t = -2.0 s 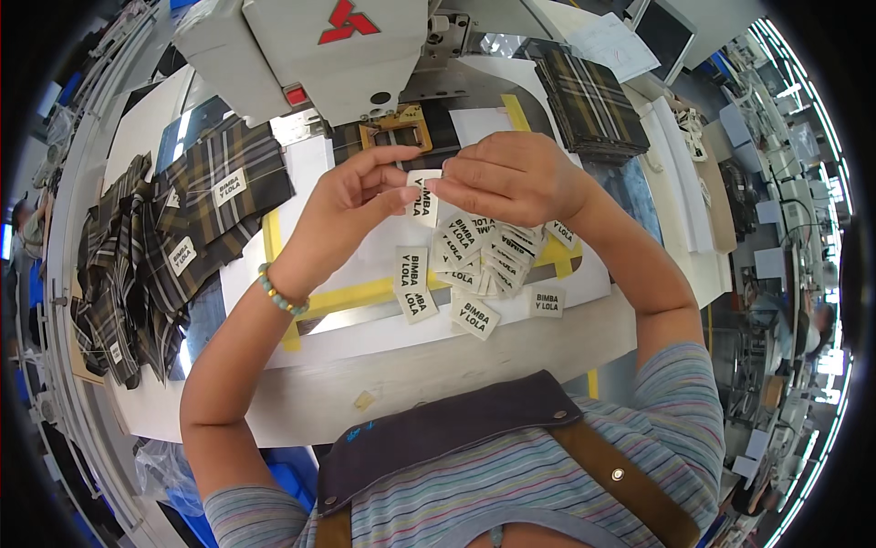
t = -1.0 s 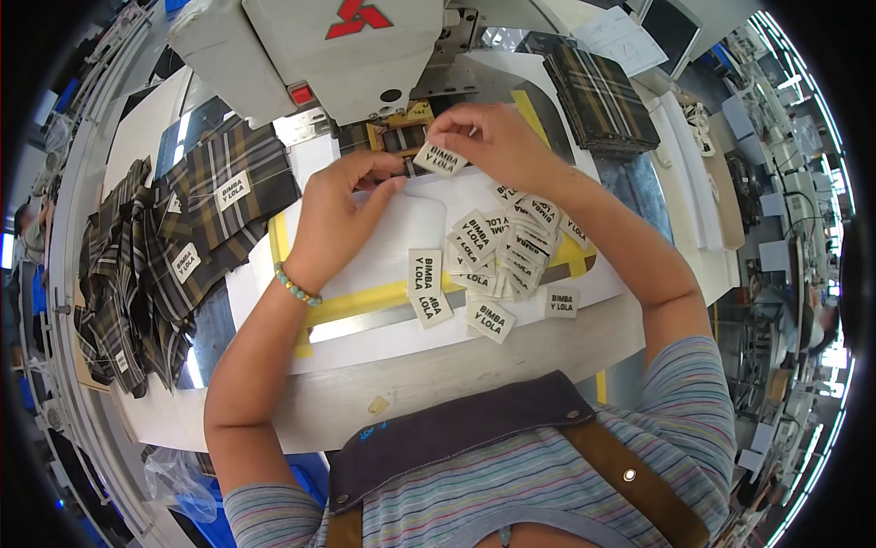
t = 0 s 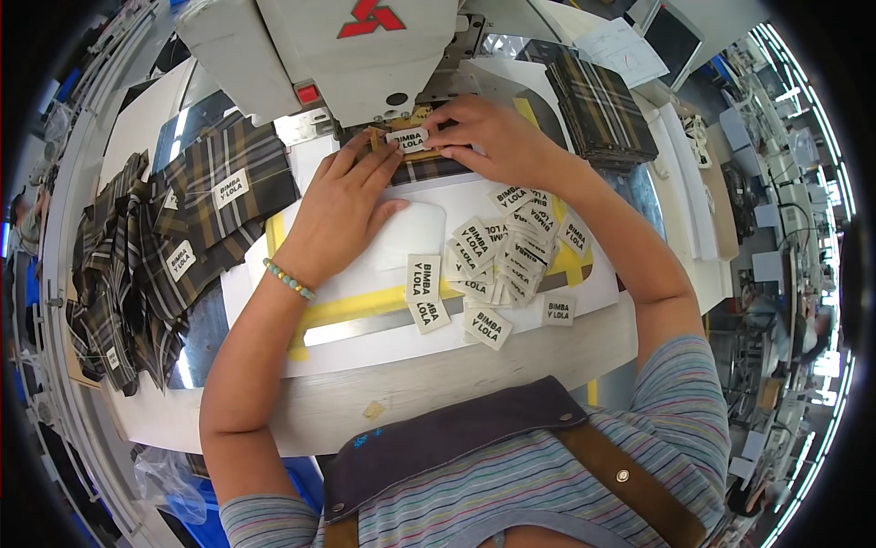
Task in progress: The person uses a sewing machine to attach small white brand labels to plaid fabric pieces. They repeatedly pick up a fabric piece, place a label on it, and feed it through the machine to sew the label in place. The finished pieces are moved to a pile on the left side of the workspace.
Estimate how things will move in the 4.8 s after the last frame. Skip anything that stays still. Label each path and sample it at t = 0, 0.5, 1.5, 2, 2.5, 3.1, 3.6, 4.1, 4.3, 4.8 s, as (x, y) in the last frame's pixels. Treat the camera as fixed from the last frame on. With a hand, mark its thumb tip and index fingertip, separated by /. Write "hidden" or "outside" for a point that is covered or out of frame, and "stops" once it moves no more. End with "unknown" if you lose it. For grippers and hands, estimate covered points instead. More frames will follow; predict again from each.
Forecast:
white brand label: (409, 141) (408, 140) (409, 140) (407, 141) (400, 142) (391, 143) (394, 145) (393, 145) (396, 145) (391, 133)
left hand: (395, 204)/(396, 152) (397, 205)/(395, 151) (406, 206)/(401, 146) (401, 203)/(401, 150) (372, 185)/(369, 156) (374, 191)/(375, 156) (358, 197)/(354, 161) (358, 203)/(353, 163) (358, 204)/(354, 164) (352, 201)/(347, 160)
right hand: (446, 153)/(429, 142) (443, 164)/(431, 147) (447, 159)/(431, 139) (445, 164)/(431, 140) (424, 172)/(409, 149) (410, 181)/(392, 157) (410, 179)/(394, 153) (411, 171)/(394, 155) (412, 169)/(395, 156) (409, 153)/(391, 144)

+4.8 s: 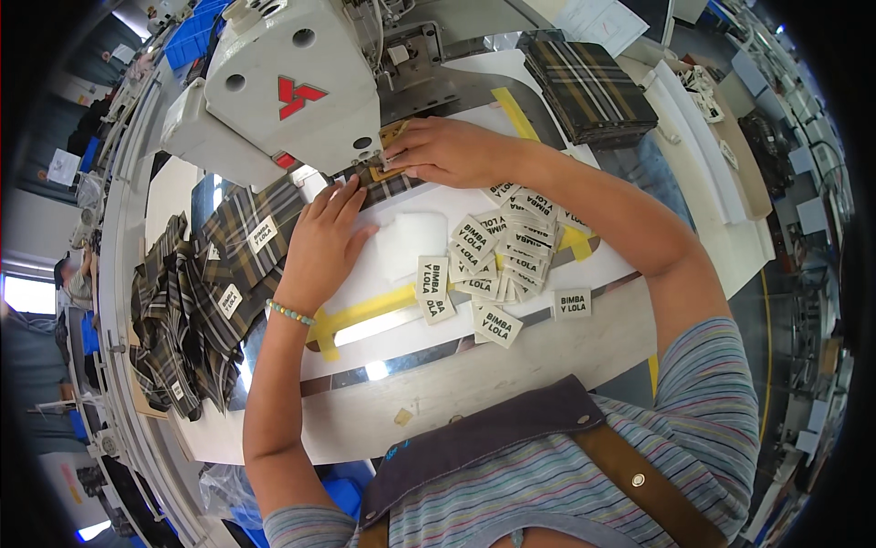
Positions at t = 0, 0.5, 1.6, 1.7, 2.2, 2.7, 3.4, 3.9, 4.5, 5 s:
pile of white brand labels: (504, 247) (504, 247) (524, 233) (521, 232) (503, 246) (493, 225) (518, 211) (509, 225) (499, 232) (499, 232)
left hand: (369, 227)/(358, 192) (345, 253)/(351, 220) (492, 324)/(502, 214) (480, 328)/(496, 223) (466, 330)/(488, 250) (486, 322)/(491, 315) (522, 272)/(516, 174) (523, 268)/(504, 158) (407, 215)/(408, 177) (399, 207)/(402, 169)
right hand: (411, 175)/(396, 169) (456, 126)/(441, 110) (581, 251)/(583, 232) (573, 235)/(569, 209) (518, 282)/(489, 207) (574, 191)/(556, 113) (648, 304)/(603, 208) (512, 241)/(506, 174) (494, 140)/(481, 133) (490, 158)/(478, 148)

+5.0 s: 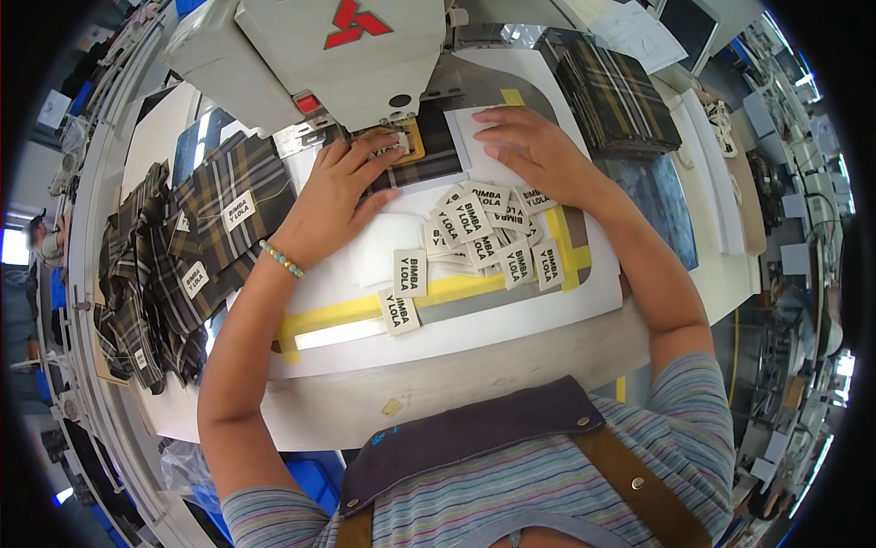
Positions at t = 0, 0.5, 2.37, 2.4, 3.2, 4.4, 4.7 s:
white brand label: (393, 142) (392, 144) (261, 181) stops
plaid fabric piece: (398, 151) (398, 151) (388, 145) (389, 145) (266, 171) (260, 177) (260, 177)
white backing sheet: hidden hidden hidden hidden hidden (436, 196) (444, 174)
left hand: (386, 192)/(396, 150) (384, 195)/(396, 154) (344, 168)/(329, 160) (343, 169)/(329, 161) (201, 201)/(206, 181) (411, 192)/(411, 177) (402, 216)/(412, 190)
right hand: (494, 153)/(482, 140) (498, 144)/(488, 135) (457, 171)/(459, 156) (456, 168)/(458, 156) (456, 188)/(451, 174) (449, 179)/(453, 175) (469, 147)/(467, 141)

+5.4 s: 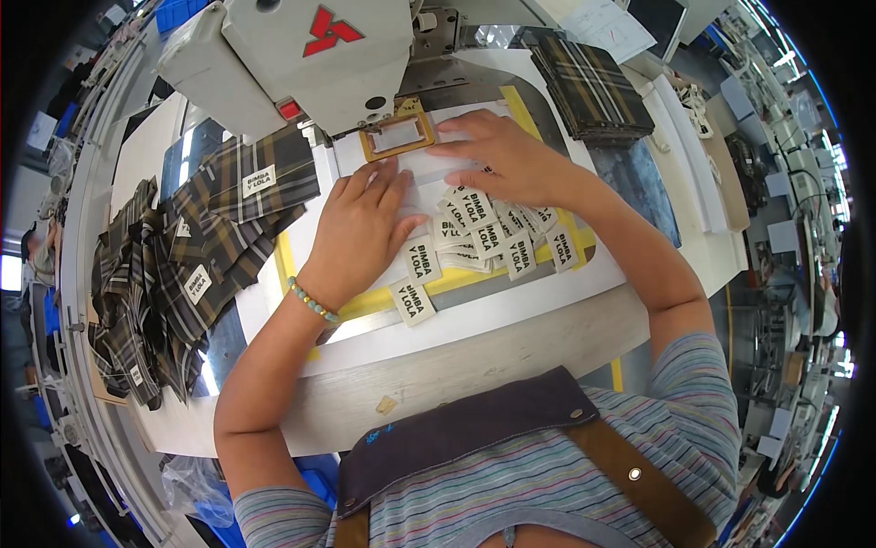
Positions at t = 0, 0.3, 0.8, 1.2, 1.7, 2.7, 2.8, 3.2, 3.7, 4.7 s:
plaid fabric piece: hidden hidden hidden hidden (591, 87) (588, 87) (588, 87) (521, 125) (481, 120) (400, 138)
left hand: (414, 219)/(404, 176) (418, 222)/(404, 170) (431, 220)/(404, 155) (429, 213)/(404, 153) (420, 275)/(405, 180) (460, 332)/(476, 216) (475, 323)/(478, 204) (509, 282)/(503, 182) (464, 187)/(483, 151) (333, 204)/(346, 180)
right hand: (454, 178)/(434, 150) (441, 196)/(422, 158) (437, 196)/(422, 157) (448, 182)/(439, 150) (606, 120)/(599, 103) (614, 111)/(611, 106) (607, 116)/(611, 109) (514, 173)/(519, 167) (487, 162)/(486, 151) (470, 156)/(457, 148)

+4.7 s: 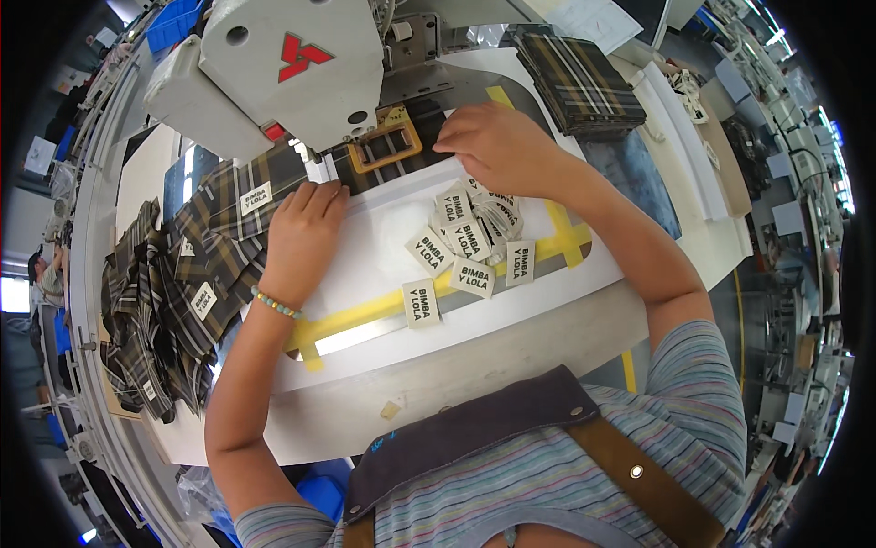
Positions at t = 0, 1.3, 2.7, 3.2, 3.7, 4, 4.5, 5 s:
white brand label: hidden (432, 250) (420, 230) (401, 179) (394, 146) (394, 142) (388, 150) (389, 150)
left hand: (330, 215)/(341, 192) (338, 238)/(346, 211) (400, 240)/(398, 217) (381, 183)/(384, 177) (369, 203)/(370, 179) (375, 206)/(377, 178) (377, 207)/(377, 173) (384, 206)/(381, 160)
right hand: (462, 160)/(449, 152) (481, 180)/(460, 165) (429, 219)/(432, 210) (425, 177)/(423, 173) (403, 135)/(401, 129) (402, 130)/(401, 127) (397, 138)/(396, 131) (421, 132)/(405, 134)

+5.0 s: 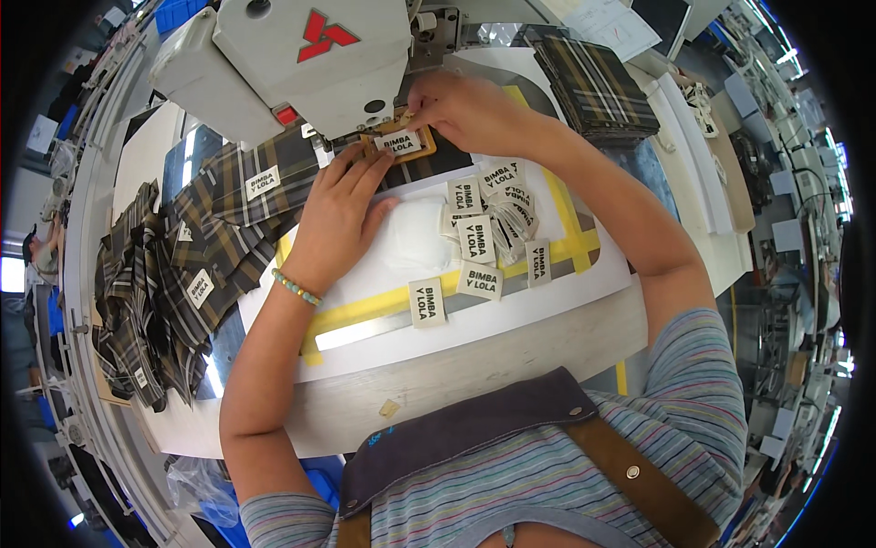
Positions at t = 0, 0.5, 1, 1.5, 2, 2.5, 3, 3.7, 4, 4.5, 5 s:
white brand label: (398, 142) (393, 145) (392, 148) (394, 145) (394, 149) (393, 127) (396, 130) (385, 142) (383, 143) (380, 140) (371, 138)
left hand: (391, 200)/(391, 153) (381, 195)/(386, 159) (364, 191)/(365, 161) (352, 194)/(355, 160) (352, 196)/(354, 161) (328, 207)/(330, 173) (336, 208)/(350, 178) (377, 182)/(388, 151) (376, 182)/(385, 152) (370, 179)/(382, 151) (334, 174)/(343, 145)
right hand: (432, 126)/(416, 127) (421, 156)/(400, 148) (425, 159)/(393, 154) (426, 154)/(392, 153) (422, 156)/(394, 154) (415, 140)/(389, 138) (486, 90)/(469, 82) (493, 96)/(483, 90) (495, 99)/(481, 91) (490, 100)/(481, 95) (479, 110)/(466, 98)

